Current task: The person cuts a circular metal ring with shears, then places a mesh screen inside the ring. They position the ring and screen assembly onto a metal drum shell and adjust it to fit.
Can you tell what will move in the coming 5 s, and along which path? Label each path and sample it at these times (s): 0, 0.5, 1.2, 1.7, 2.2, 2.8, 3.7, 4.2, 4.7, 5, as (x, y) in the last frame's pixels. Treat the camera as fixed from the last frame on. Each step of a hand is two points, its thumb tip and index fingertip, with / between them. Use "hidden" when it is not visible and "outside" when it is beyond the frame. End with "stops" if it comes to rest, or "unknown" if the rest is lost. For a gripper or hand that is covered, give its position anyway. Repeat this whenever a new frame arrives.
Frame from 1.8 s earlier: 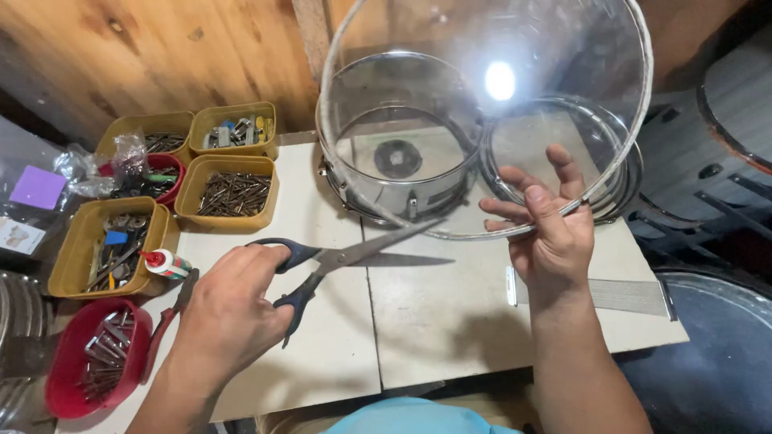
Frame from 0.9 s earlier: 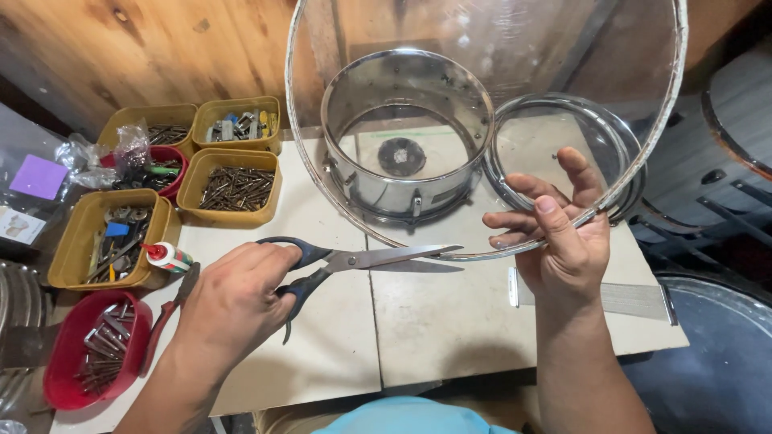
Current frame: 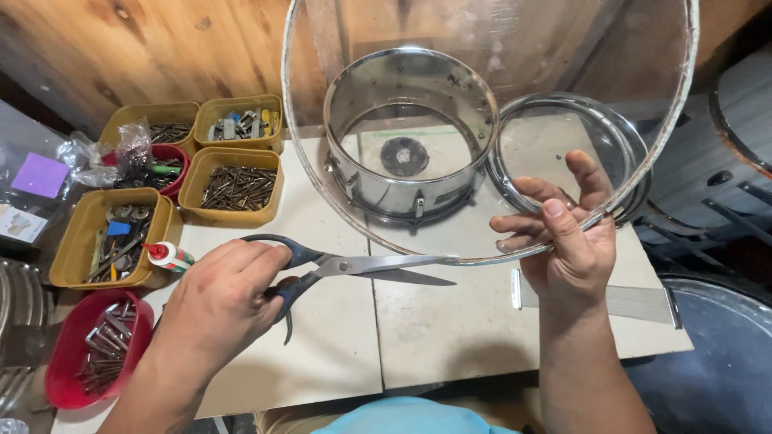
clear drumhead with metal rim: (489, 82) (473, 92) (457, 103) (450, 116) (465, 99) (470, 94) (459, 100) (466, 83) (459, 88) (458, 88)
large dark-handled scissors: (343, 265) (353, 266) (363, 272) (359, 272) (338, 264) (332, 264) (335, 261) stops
left hand: (294, 278)/(286, 261) (295, 278)/(299, 263) (288, 300)/(292, 287) (313, 283)/(289, 289) (280, 301)/(285, 280) (257, 295)/(268, 276) (270, 278)/(262, 273) (266, 283)/(257, 272) (271, 276)/(257, 274) (277, 277)/(266, 272)
right hand: (550, 203)/(572, 158) (542, 205)/(558, 158) (529, 204)/(540, 163) (514, 209)/(526, 170) (519, 208)/(535, 168) (530, 203)/(547, 161) (526, 207)/(540, 159) (528, 199)/(548, 152) stops

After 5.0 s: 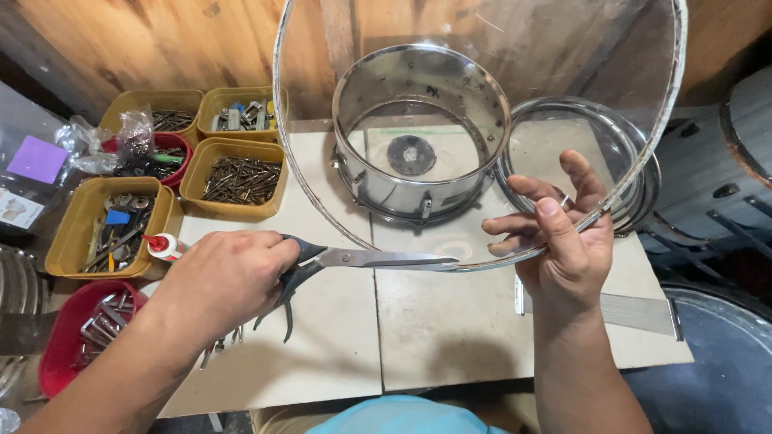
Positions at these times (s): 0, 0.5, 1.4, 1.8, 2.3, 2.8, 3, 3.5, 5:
clear drumhead with metal rim: (479, 89) (470, 96) (458, 102) (489, 103) (446, 141) (401, 256) (388, 266) (419, 65) (426, 70)
large dark-handled scissors: (345, 257) (348, 257) (357, 261) (286, 244) (223, 195) (210, 186) (253, 173) (291, 143) (357, 246)
left hand: (283, 274)/(271, 268) (284, 270)/(275, 271) (291, 276)/(290, 273) (259, 285)/(259, 261) (286, 232)/(264, 214) (289, 236)/(264, 219) (311, 236)/(289, 207) (322, 204)/(273, 184) (292, 280)/(293, 270)
right hand: (545, 204)/(566, 157) (537, 203)/(556, 158) (520, 207)/(536, 167) (545, 205)/(566, 168) (531, 251)/(545, 204) (516, 248)/(517, 224) (487, 226)/(485, 199) (554, 115)/(546, 119) (494, 196)/(502, 159)

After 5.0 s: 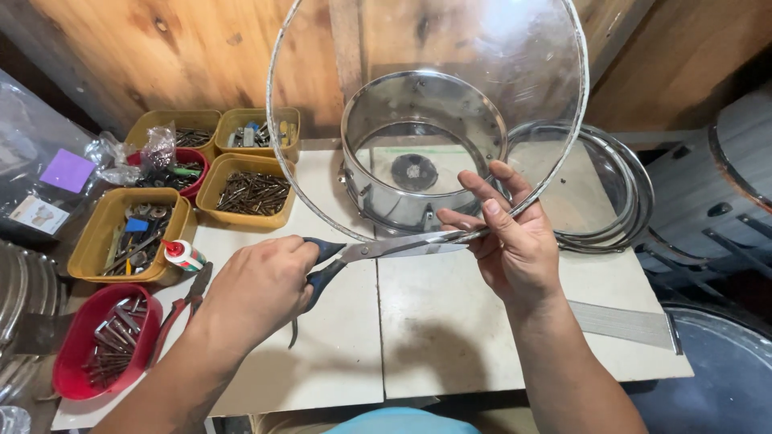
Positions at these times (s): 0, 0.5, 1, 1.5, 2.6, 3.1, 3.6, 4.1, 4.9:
clear drumhead with metal rim: (427, 90) (424, 117) (423, 120) (412, 126) (404, 157) (364, 172) (348, 201) (365, 231) (378, 333)
large dark-handled scissors: (362, 251) (358, 252) (356, 252) (354, 261) (325, 297) (327, 302) (328, 314) (309, 340) (294, 377)
left hand: (301, 281)/(302, 272) (294, 278)/(295, 272) (297, 280)/(296, 271) (296, 292)/(297, 281) (277, 335)/(269, 326) (266, 344)/(269, 329) (268, 358)/(271, 344) (309, 397)/(293, 369) (314, 419)/(296, 415)
right hand: (490, 203)/(496, 170) (486, 202)/(489, 173) (483, 204)/(485, 177) (467, 212)/(472, 186) (457, 239)/(461, 211) (432, 252)/(434, 222) (418, 262)/(419, 231) (434, 281)/(428, 251) (441, 379)/(439, 387)

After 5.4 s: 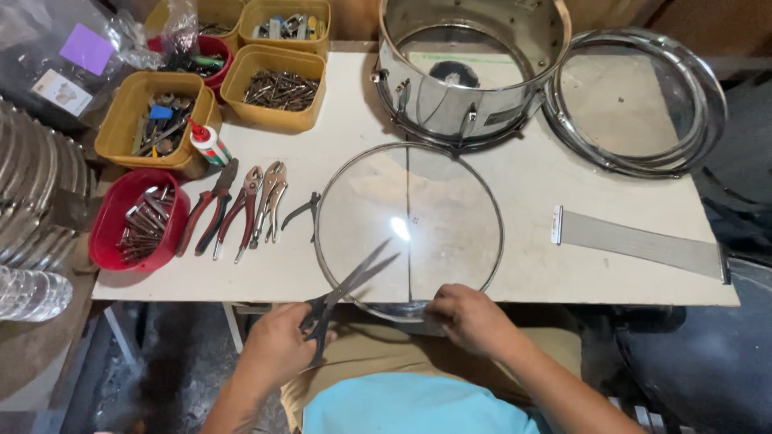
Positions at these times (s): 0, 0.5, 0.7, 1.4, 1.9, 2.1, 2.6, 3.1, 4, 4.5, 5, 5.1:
large dark-handled scissors: (339, 292) (352, 327) (367, 327) (377, 322) (369, 322) (338, 290) (268, 256) (40, 222) (227, 206) (224, 216) stops
small black end nippers: (306, 210) (306, 210) (306, 210) (306, 210) (306, 210) (306, 210) (306, 210) (306, 210) (306, 210) (306, 204) (153, 112) (109, 85)
left hand: (331, 335)/(308, 336) (295, 358)/(299, 351) (308, 356)/(312, 348) (327, 343)/(323, 344) (313, 345)/(314, 341) (319, 332)/(308, 327) (291, 277)/(285, 274) (135, 262)/(108, 248) (223, 246)/(217, 245) (276, 221)/(291, 209) (151, 127)/(133, 113) (109, 113)/(86, 96)
right hand: (444, 324)/(426, 309) (433, 309)/(433, 312) (433, 309)/(430, 311) (428, 310)/(435, 307) (445, 276)/(442, 281) (482, 257)/(481, 262) (558, 253)/(563, 251) (338, 292)/(330, 275) (602, 235)/(606, 234) (555, 238)/(574, 220) (548, 248)/(562, 227) (547, 249)/(560, 228)

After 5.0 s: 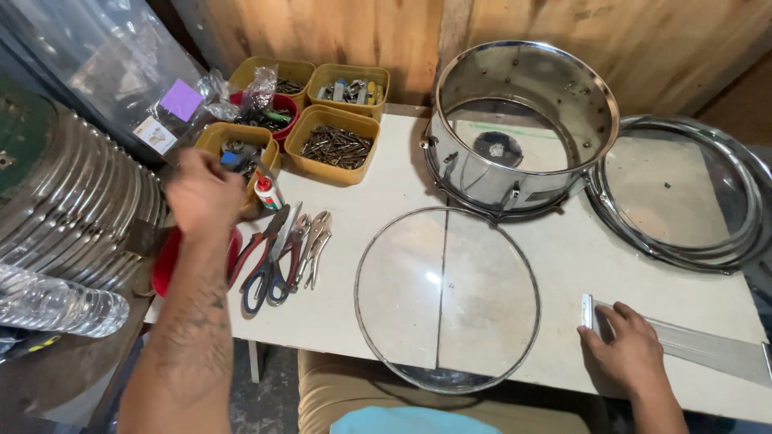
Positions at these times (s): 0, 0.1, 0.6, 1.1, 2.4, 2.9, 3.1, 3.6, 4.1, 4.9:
snare wire strip with end plates: (682, 344) (683, 346) (676, 341) (655, 354) (671, 335) (661, 342) (657, 347) (652, 389) (495, 312) (189, 246)
small black end nippers: (233, 169) (203, 147) hidden hidden hidden hidden hidden hidden hidden hidden
white glue bottle with red cap: (268, 192) (268, 192) (268, 192) (280, 181) (286, 164) stops
left hand: (224, 175)/(213, 164) (193, 161)/(178, 147) (211, 184)/(210, 185) (278, 166)/(271, 171) (404, 297)/(399, 281) (515, 356)/(516, 319) (565, 406)/(600, 360) (611, 408)/(621, 398) (395, 368)/(374, 307) (113, 327)/(100, 333)
right hand: (584, 328)/(601, 307) (583, 330)/(599, 308) (577, 337)/(597, 318) (548, 416)/(570, 347) (561, 376)/(591, 335) (581, 351)/(580, 339) (610, 361)/(612, 345) (697, 411)/(629, 380) (515, 305)/(516, 282) (480, 319)/(469, 302)

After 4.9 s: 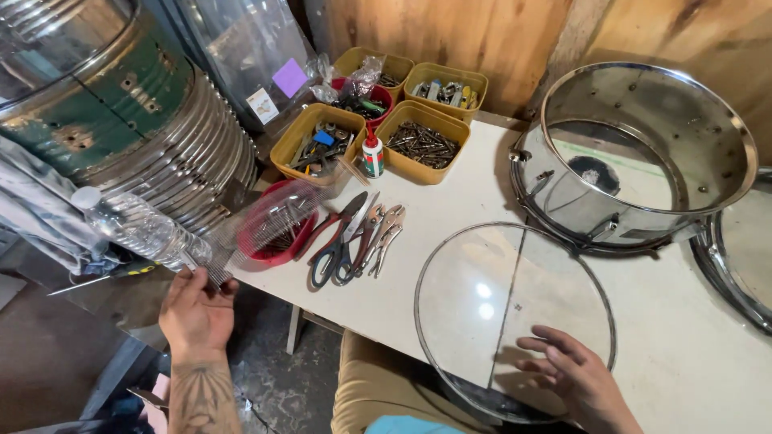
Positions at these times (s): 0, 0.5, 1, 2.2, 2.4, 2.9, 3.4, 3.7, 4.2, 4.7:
snare wire strip with end plates: (280, 215) (244, 182) (225, 171) (266, 186) (282, 181) (273, 182) (222, 174) (239, 186) (230, 175) (332, 140)
left hand: (202, 273)/(192, 275) (216, 249)/(208, 251) (200, 240)/(186, 245) (237, 243)/(225, 252) (246, 237)/(241, 228) (241, 238)/(236, 241) (202, 239)/(192, 242) (206, 244)/(207, 257) (197, 242)/(196, 243) (277, 227)/(267, 225)
right hand: (547, 350)/(533, 330) (635, 353)/(619, 343) (657, 363)/(632, 353) stops

